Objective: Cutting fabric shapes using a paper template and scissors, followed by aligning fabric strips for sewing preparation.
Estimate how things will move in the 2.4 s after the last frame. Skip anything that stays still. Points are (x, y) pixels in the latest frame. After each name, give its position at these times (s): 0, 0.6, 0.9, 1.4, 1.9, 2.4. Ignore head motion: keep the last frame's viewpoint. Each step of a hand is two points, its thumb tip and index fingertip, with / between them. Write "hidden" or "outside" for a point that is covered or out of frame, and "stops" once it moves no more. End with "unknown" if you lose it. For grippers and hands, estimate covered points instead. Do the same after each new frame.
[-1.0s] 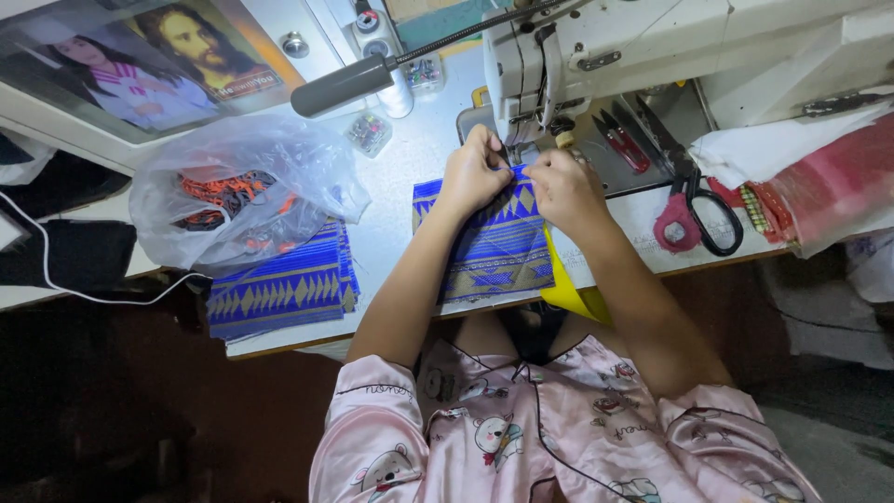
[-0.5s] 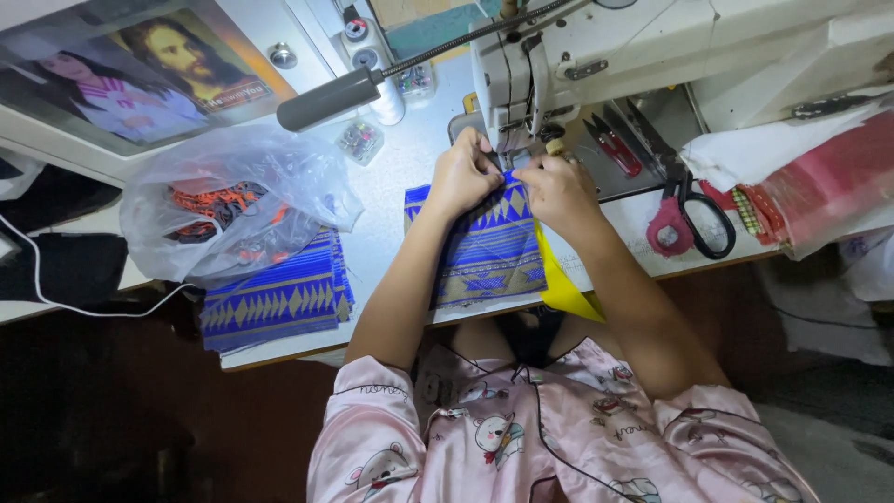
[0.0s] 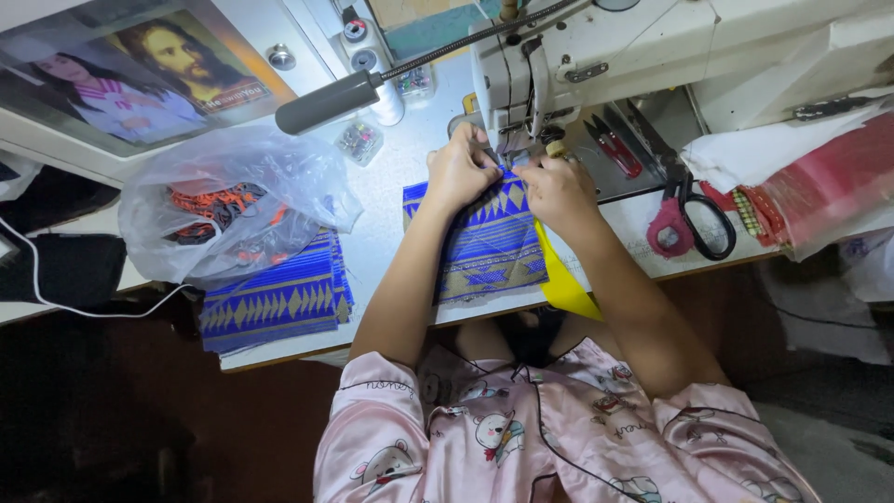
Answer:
left hand: (494, 175)/(484, 143) (496, 167)/(486, 136) stops
right hand: (534, 176)/(516, 176) (537, 177)/(522, 179) (538, 177)/(522, 180) (538, 175)/(523, 180) (550, 174)/(532, 167) unknown

